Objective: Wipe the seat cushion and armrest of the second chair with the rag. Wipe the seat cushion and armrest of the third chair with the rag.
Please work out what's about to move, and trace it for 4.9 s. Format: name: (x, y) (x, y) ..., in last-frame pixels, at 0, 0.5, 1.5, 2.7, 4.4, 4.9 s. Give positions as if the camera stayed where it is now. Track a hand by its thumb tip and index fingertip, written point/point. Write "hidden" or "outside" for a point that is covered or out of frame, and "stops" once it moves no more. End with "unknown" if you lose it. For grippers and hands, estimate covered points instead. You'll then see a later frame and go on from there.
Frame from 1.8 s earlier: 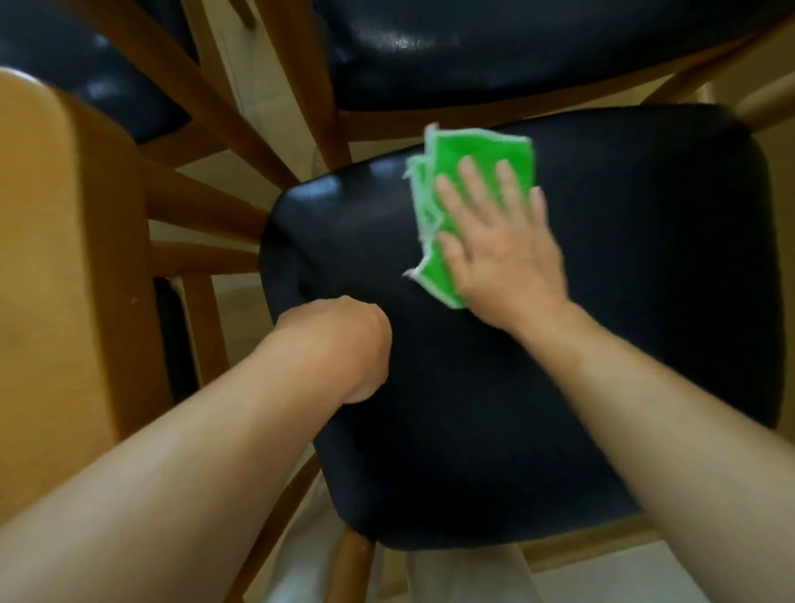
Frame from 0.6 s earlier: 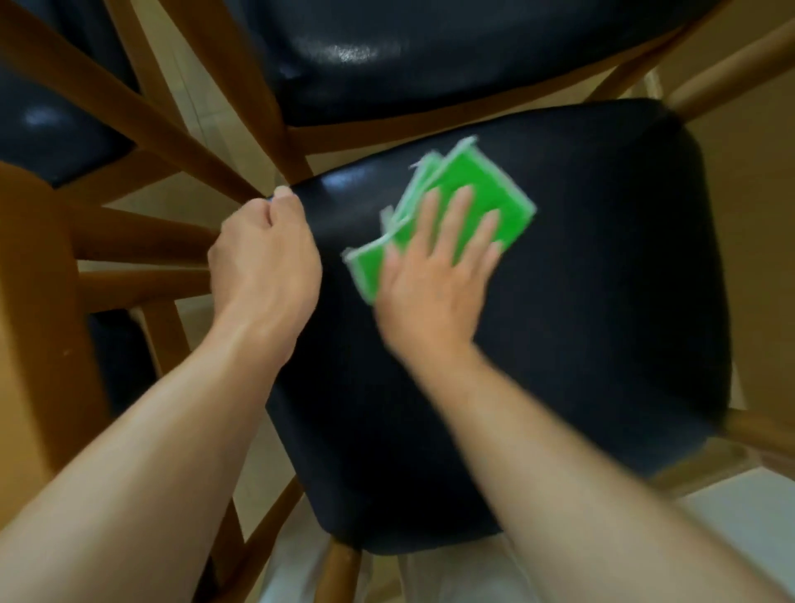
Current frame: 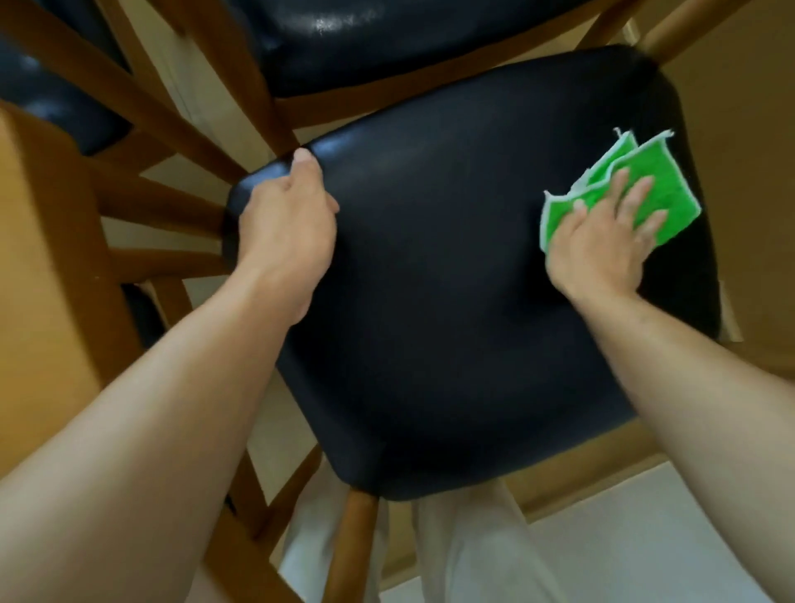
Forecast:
green cleaning rag: (621, 203) (390, 451) (523, 440) outside outside outside
left hand: (289, 147)/(333, 199) (310, 213)/(352, 263) (539, 372)/(530, 391) outside outside unknown
right hand: (579, 208)/(625, 179) (422, 492)/(367, 466) (533, 439)/(506, 424) outside outside unknown

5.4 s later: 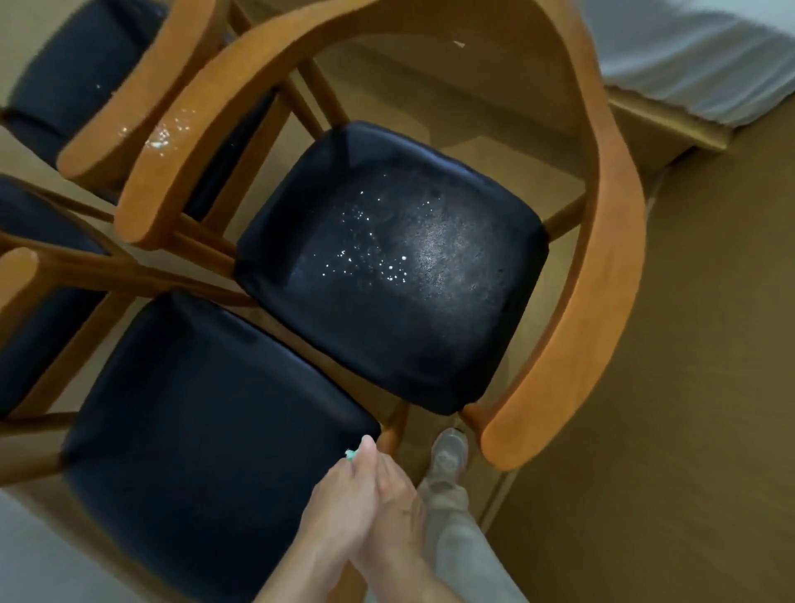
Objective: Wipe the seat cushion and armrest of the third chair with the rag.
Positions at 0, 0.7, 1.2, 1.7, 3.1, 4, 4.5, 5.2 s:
green cleaning rag: (352, 456) (391, 316) (385, 266) (393, 278) (386, 206) (354, 270) (349, 182) (335, 282)
left hand: (363, 438)/(376, 456) (388, 304)/(392, 304) (380, 268)/(345, 294) (373, 306)/(356, 322) (289, 248)/(251, 277) (271, 247)/(256, 277) (275, 252)/(256, 280) (243, 293)/(261, 299)
right hand: (340, 467)/(345, 454) (407, 276)/(392, 300) (417, 227)/(391, 227) (459, 248)/(455, 232) (350, 209)/(370, 177) (327, 305)/(314, 276) (315, 183)/(322, 154) (314, 313)/(291, 290)

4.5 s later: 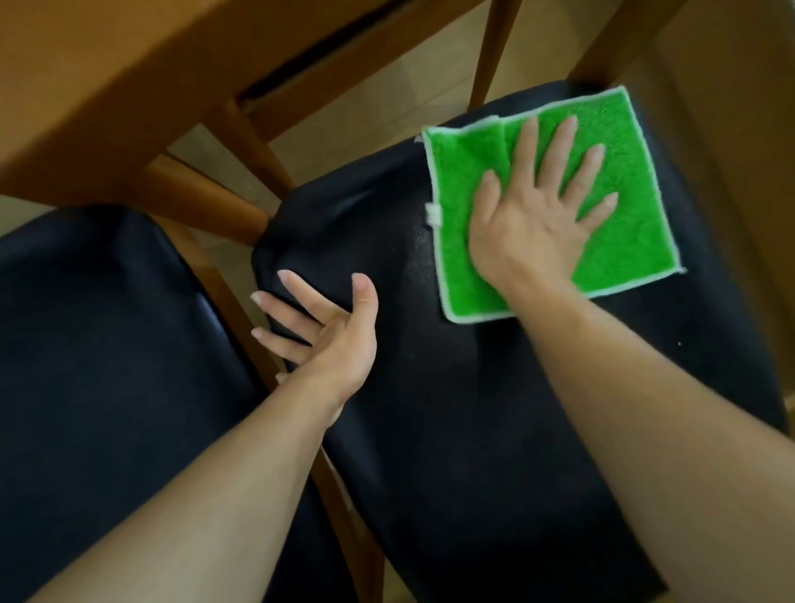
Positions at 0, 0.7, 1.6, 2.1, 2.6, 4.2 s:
green cleaning rag: (549, 209) (425, 381) (427, 466) (341, 297) (385, 271) (658, 336)
left hand: (353, 269)/(288, 272) (251, 321)/(279, 309) (266, 383)/(296, 368) (290, 304)/(281, 242) (458, 247)/(435, 178) (769, 369)/(780, 297)
right hand: (493, 173)/(536, 121) (359, 406)/(340, 341) (386, 530)/(352, 467) (319, 307)/(317, 241) (547, 342)/(541, 281) outside

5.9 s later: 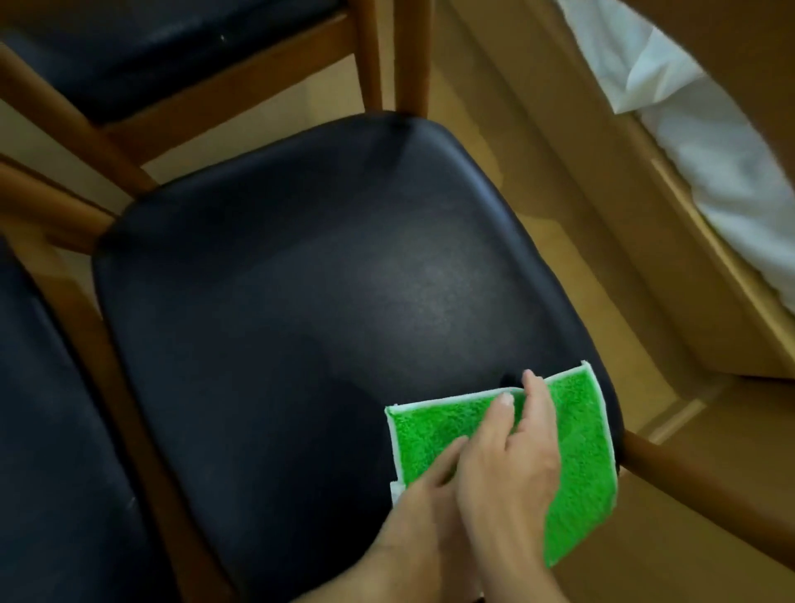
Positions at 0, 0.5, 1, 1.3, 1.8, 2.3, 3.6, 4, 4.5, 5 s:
green cleaning rag: (503, 466) (371, 485) (429, 263) (208, 285) (344, 189) (235, 430) outside hidden outside outside
right hand: (510, 394)/(532, 361) (289, 467)/(354, 419) (366, 208)/(429, 189) (105, 296)/(133, 228) (269, 145)/(313, 116) (166, 486)/(160, 428) outside/(291, 522) unknown

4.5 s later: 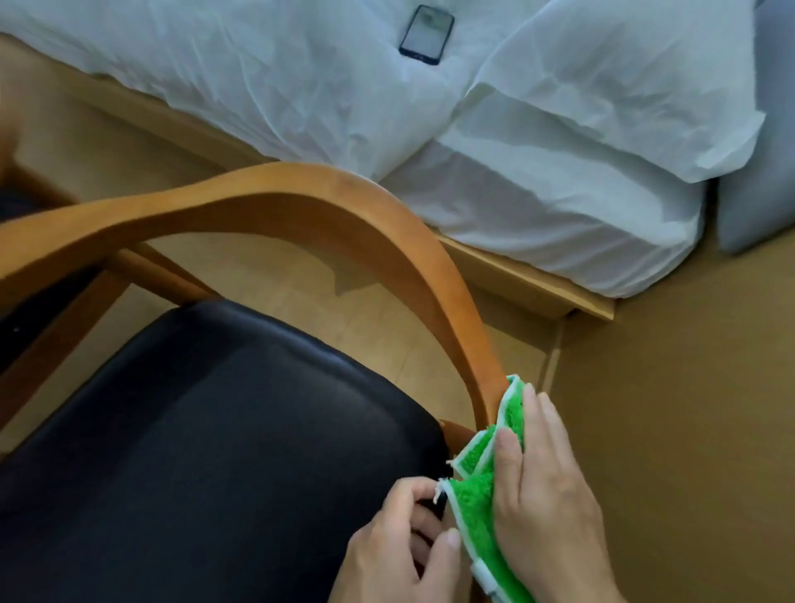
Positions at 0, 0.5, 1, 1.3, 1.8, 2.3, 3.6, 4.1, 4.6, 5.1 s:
green cleaning rag: (497, 485) (368, 231) (173, 238) (130, 249) outside outside outside outside outside outside
left hand: (459, 533)/(452, 503) (315, 352)/(309, 327) outside outside outside outside outside outside outside outside
right hand: (510, 423)/(524, 363) (323, 143)/(352, 166) (72, 171)/(144, 204) (14, 180)/(81, 190) outside outside outside outside outside outside

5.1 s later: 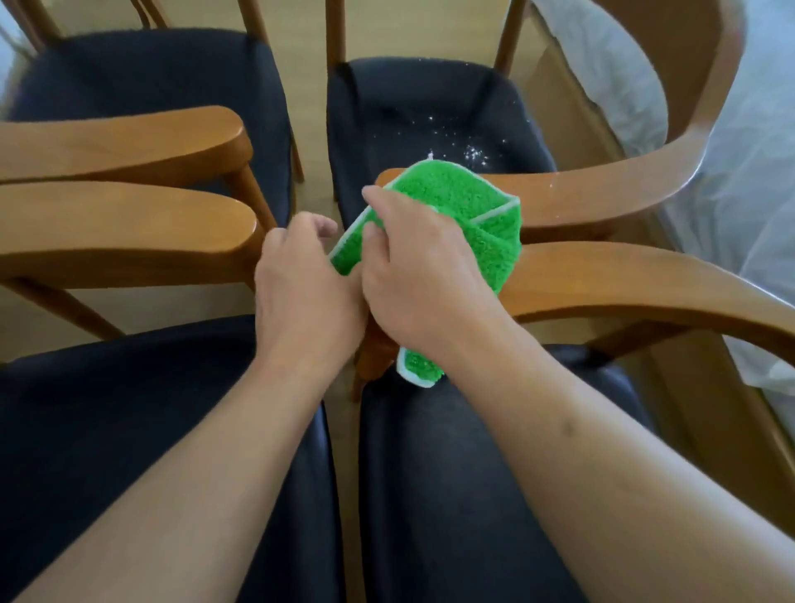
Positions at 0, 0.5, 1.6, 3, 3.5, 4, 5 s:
green cleaning rag: (441, 242) (568, 226) (688, 246) (654, 240) (706, 257) (766, 308) hidden
left hand: (366, 252)/(339, 222) (444, 273)/(446, 253) (456, 231)/(420, 196) (458, 232)/(423, 194) (442, 234)/(407, 199) (630, 242)/(567, 210) (646, 254)/(581, 209)
right hand: (373, 225)/(360, 218) (527, 203)/(557, 173) (660, 228)/(641, 263) (682, 227)/(672, 275) (689, 248)/(658, 271) (786, 314)/(736, 282) unknown

